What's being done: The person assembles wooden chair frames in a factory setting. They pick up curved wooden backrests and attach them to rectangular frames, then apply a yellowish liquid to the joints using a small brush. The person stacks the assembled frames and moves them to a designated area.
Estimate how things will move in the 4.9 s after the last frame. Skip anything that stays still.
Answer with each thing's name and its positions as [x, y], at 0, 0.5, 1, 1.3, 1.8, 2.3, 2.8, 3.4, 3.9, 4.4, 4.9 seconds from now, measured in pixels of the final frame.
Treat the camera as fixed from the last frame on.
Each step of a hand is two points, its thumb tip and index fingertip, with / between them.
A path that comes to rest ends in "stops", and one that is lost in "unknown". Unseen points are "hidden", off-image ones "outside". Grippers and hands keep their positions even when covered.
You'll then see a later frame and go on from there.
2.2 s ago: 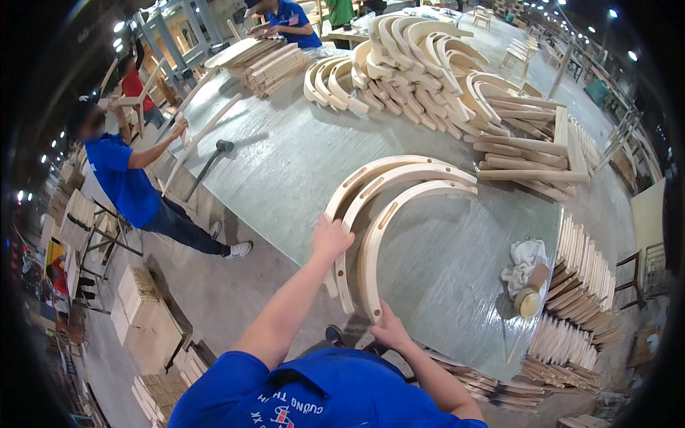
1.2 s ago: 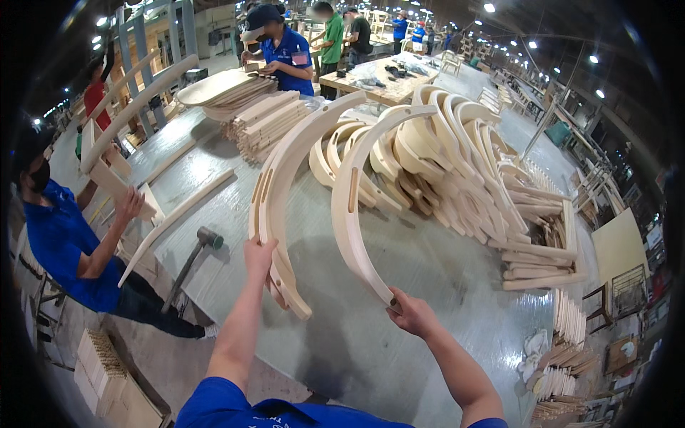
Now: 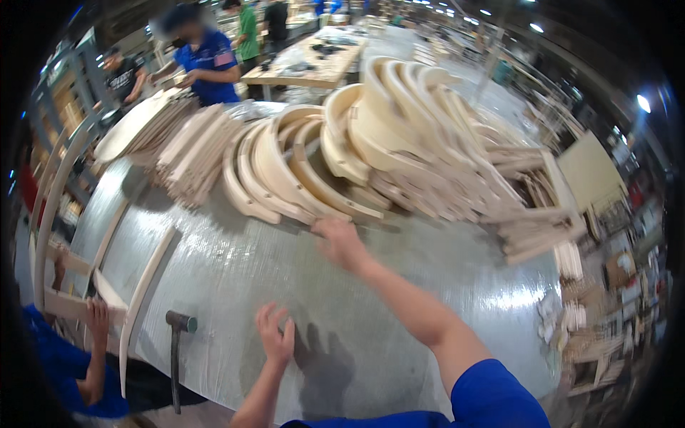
H-shaped wooden chair leg frame: hidden hidden hidden [512, 396] [536, 401] outside outside [440, 360] [424, 342] [422, 357] [458, 344]
U-shaped wooden chair leg frame: [559, 193] [559, 193] [559, 193] [559, 193] [559, 193] [559, 193] [559, 193] [559, 193] [559, 193] [552, 174] [635, 184]
left hand: [290, 324]/[284, 312] [299, 370]/[290, 357] outside/[415, 419] outside/[463, 420] outside/[462, 426] outside outside outside [387, 384]/[371, 373] [389, 392]/[375, 384] [475, 351]/[465, 334]
right hand: [321, 242]/[316, 228] [520, 396]/[522, 392] [512, 413]/[516, 408] [508, 402]/[511, 395] [544, 405]/[545, 404] unknown

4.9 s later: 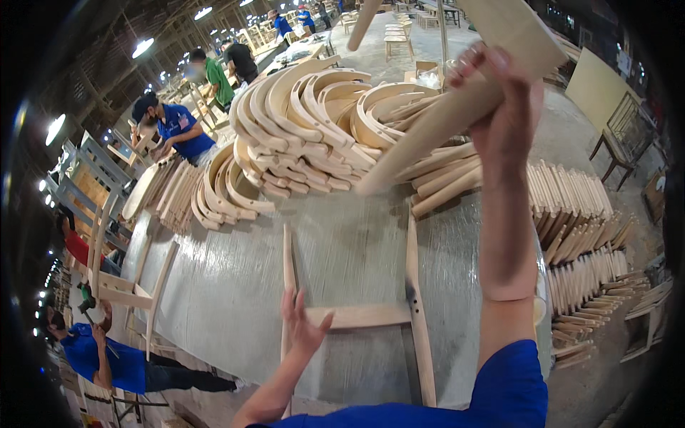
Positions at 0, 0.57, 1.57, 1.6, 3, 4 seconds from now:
U-shaped wooden chair leg frame: [503, 21] [230, 151] [330, 281] stops
glue cup with brown tab: [533, 310] [533, 310] [533, 310] [533, 310] [285, 391] [244, 375]
thin wooden glue brush: [535, 343] [535, 343] [535, 343] [535, 343] [438, 355] [256, 370]
left hand: [333, 315]/[301, 292] [229, 360]/[229, 349] [442, 313]/[441, 308] [460, 303]/[459, 299] [264, 369]/[273, 366] [216, 355]/[230, 352]
right hand: [495, 56]/[480, 39] [405, 285]/[441, 249] [528, 351]/[518, 346] [533, 349]/[524, 344] [458, 355]/[449, 348] [257, 366]/[261, 365]

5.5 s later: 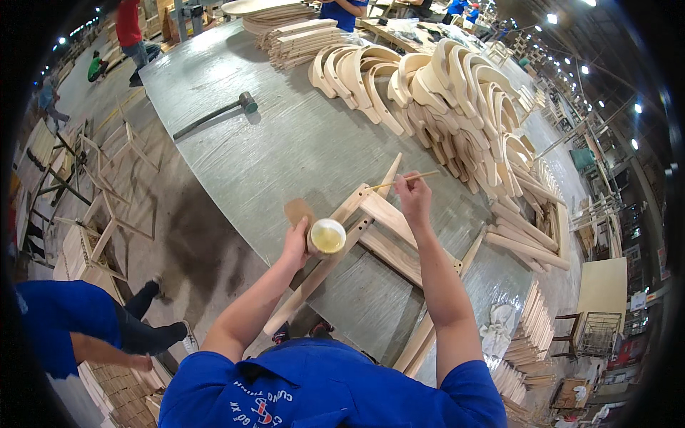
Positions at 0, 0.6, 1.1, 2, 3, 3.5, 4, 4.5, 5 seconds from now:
glue cup with brown tab: [326, 238] [323, 260] [323, 262] [299, 246] [318, 229] [347, 222] [325, 273] stops
thin wooden glue brush: [402, 180] [383, 173] [382, 172] [376, 169] [383, 236] [394, 233] [388, 216] [389, 213] [376, 211]
left hand: [305, 215]/[314, 220] [301, 233]/[310, 240] [302, 234]/[311, 240] [281, 232]/[298, 232] [293, 216]/[305, 215] [324, 210]/[336, 211] [305, 256]/[315, 259] [308, 257]/[321, 260] [309, 256]/[321, 258]
right hand: [400, 176]/[400, 183] [376, 173]/[382, 176] [375, 171]/[380, 174] [368, 176]/[373, 176] [393, 234]/[391, 234] [405, 231]/[401, 236] [384, 213]/[388, 215] [384, 210]/[389, 215] [378, 210]/[383, 211]

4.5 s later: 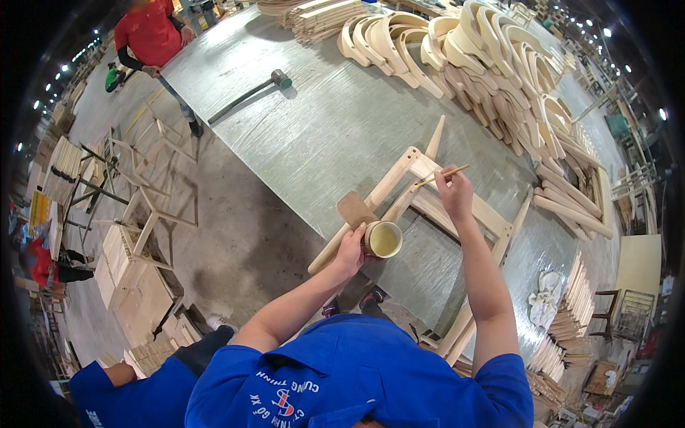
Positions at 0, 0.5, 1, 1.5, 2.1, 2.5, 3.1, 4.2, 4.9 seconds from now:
glue cup with brown tab: [383, 240] [383, 239] [380, 238] [381, 238] [379, 211] [415, 227] [485, 245] [469, 296] [468, 298]
thin wooden glue brush: [442, 175] [429, 175] [431, 175] [433, 175] [453, 197] [482, 235] [518, 269] [536, 224] [535, 217]
left hand: [363, 224]/[375, 228] [363, 223]/[375, 224] [355, 221]/[365, 220] [363, 222]/[375, 225] [353, 193]/[361, 192] [391, 208]/[398, 202] [470, 231]/[477, 232] [461, 282]/[468, 286] [458, 281]/[465, 285]
right hand: [438, 173]/[442, 177] [430, 174]/[435, 175] [432, 168]/[436, 170] [427, 177]/[432, 182] [452, 192]/[451, 197] [478, 230]/[473, 236] [526, 267]/[522, 274] [532, 224]/[535, 226] [532, 216]/[534, 219]

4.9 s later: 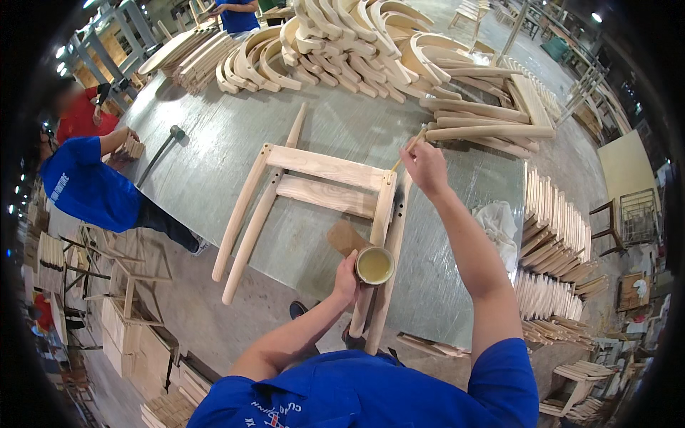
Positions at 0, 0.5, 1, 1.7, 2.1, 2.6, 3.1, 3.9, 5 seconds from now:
glue cup with brown tab: [375, 266] [373, 266] [371, 264] [364, 205] [378, 198] [384, 258] [389, 278] stops
thin wooden glue brush: [408, 151] [403, 157] [397, 162] [422, 195] [433, 200] [439, 195] [420, 192] [418, 189] [413, 193]
left hand: [353, 252]/[367, 254] [355, 253]/[370, 255] [354, 251]/[371, 252] [335, 199]/[344, 194] [351, 195]/[366, 193] [363, 247]/[373, 249] [368, 266]/[375, 268] stops
right hand: [402, 152]/[409, 153] [399, 158]/[403, 161] [396, 162]/[399, 164] [426, 189]/[424, 193] [436, 195]/[436, 199] [436, 193]/[439, 198] [413, 196]/[419, 196] stops

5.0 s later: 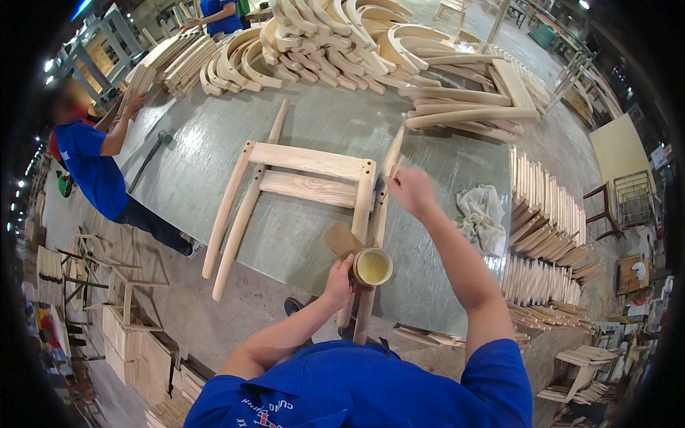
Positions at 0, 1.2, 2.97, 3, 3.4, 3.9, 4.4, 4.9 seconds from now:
glue cup with brown tab: [372, 267] [346, 212] [330, 241] [329, 241] [316, 244] [324, 235] [460, 253] [478, 252]
thin wooden glue brush: [392, 180] [405, 211] [410, 182] [409, 181] [407, 176] [409, 182] [483, 293] [479, 302]
left hand: [350, 255]/[359, 257] [320, 210]/[334, 208] [308, 241]/[323, 238] [308, 241]/[323, 238] [295, 246]/[311, 243] [302, 236]/[317, 232] [457, 233]/[457, 241] [437, 234]/[437, 234]
right hand: [389, 179]/[396, 181] [413, 208]/[413, 207] [417, 178]/[416, 183] [416, 176]/[414, 180] [412, 170]/[412, 176] [414, 179]/[414, 179] [488, 302]/[488, 298] [482, 295]/[478, 287]

